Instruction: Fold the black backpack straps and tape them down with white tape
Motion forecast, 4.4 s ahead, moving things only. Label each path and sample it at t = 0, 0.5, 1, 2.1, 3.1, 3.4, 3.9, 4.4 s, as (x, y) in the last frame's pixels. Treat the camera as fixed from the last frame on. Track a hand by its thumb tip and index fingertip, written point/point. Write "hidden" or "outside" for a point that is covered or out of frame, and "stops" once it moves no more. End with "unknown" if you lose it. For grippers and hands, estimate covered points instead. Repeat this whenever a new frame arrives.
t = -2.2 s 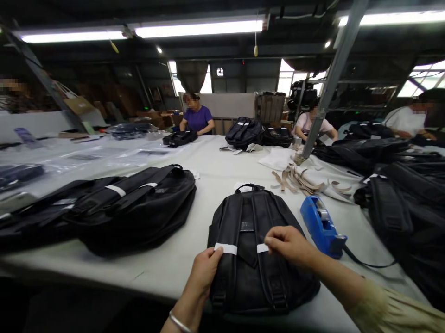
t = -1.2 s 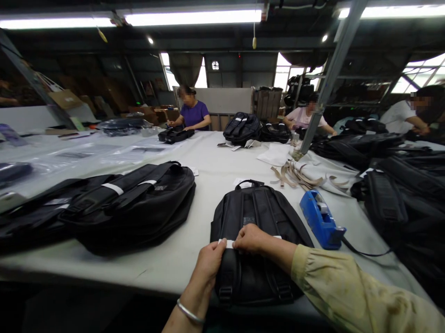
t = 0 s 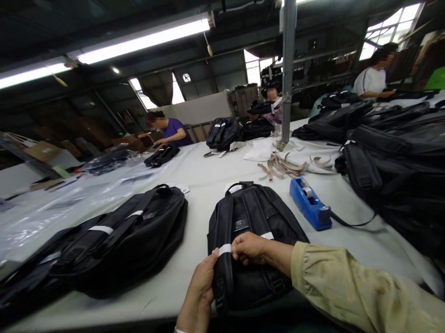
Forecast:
black backpack with white strap bands: (250, 236) (251, 236) (251, 239) (255, 239) (254, 240) (252, 231) (249, 227) (246, 227)
white paper band: (225, 249) (222, 250) (214, 254) (268, 246) stops
right hand: (236, 255)/(234, 254) (235, 248)/(235, 254) (224, 249)/(228, 256) (295, 233)/(295, 223) (302, 268)/(284, 247) (300, 258)/(290, 248) (293, 243)/(283, 239) (285, 229)/(282, 228)

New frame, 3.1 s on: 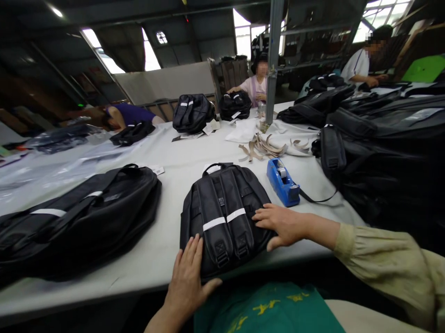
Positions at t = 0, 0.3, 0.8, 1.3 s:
black backpack with white strap bands: (224, 217) (224, 210) (220, 206) (217, 206)
left hand: (208, 266)/(203, 236) (194, 250)/(208, 235) (198, 245)/(210, 237) (196, 243)/(205, 240)
right hand: (265, 240)/(252, 223) (266, 232)/(258, 223) (261, 219)/(253, 216) (255, 207)/(252, 206)

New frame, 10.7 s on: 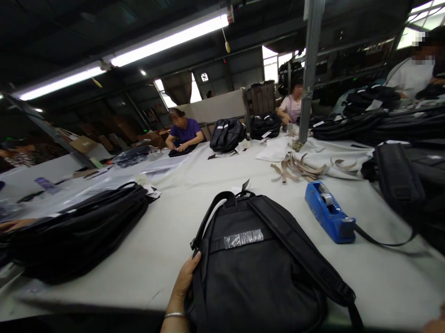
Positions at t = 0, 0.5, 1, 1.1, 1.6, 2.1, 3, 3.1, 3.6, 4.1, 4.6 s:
black backpack with loose straps: (250, 264) (250, 259) (258, 255) (258, 255) (252, 237) (252, 228) (254, 234) (253, 233) (251, 243) (253, 226) (252, 225)

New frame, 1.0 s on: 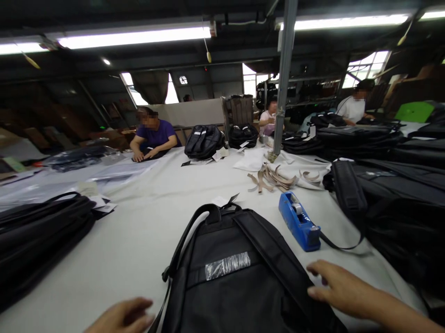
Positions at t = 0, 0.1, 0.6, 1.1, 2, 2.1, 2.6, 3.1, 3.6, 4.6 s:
black backpack with loose straps: (233, 277) (233, 277) (228, 254) (228, 245) (230, 250) (229, 250) (226, 262) (229, 242) (228, 242) (230, 236)
left hand: (158, 292)/(157, 286) (166, 257)/(163, 254) (201, 212)/(200, 209) (203, 221)/(199, 207) (202, 220)/(199, 220) (202, 220)/(199, 220) (231, 292)/(238, 270) (247, 313)/(260, 261) (188, 305)/(210, 271) (209, 275)/(217, 267)
right hand: (309, 284)/(303, 267) (285, 244)/(285, 233) (238, 211)/(244, 207) (238, 210)/(231, 204) (237, 206)/(240, 203) (233, 214)/(232, 205) (233, 234)/(230, 219) (268, 288)/(253, 267) (275, 275)/(261, 271) (242, 272)/(241, 261)

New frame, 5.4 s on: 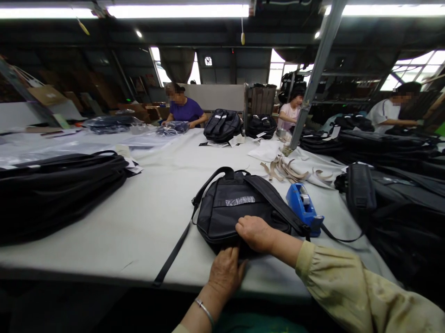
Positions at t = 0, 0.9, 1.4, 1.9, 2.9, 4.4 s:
black backpack with loose straps: (240, 209) (244, 211) (245, 213) (228, 225) (232, 223) (234, 234)
left hand: (242, 260)/(240, 246) (232, 256)/(238, 236) (228, 241)/(251, 234) (189, 276)/(215, 254) (255, 167)/(267, 174) (247, 157)/(259, 164)
right hand: (242, 234)/(241, 233) (248, 247)/(245, 243) (274, 253)/(268, 232) (281, 251)/(286, 251) (263, 212)/(262, 210) (254, 208)/(249, 207)

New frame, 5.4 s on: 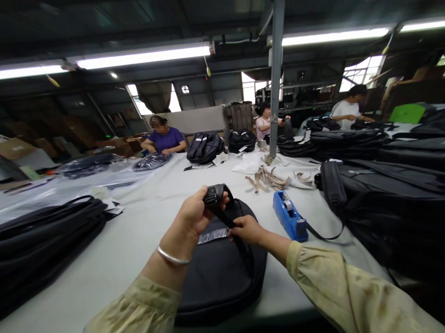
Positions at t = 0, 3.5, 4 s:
right hand: (230, 233)/(229, 234) (248, 200)/(250, 198) unknown

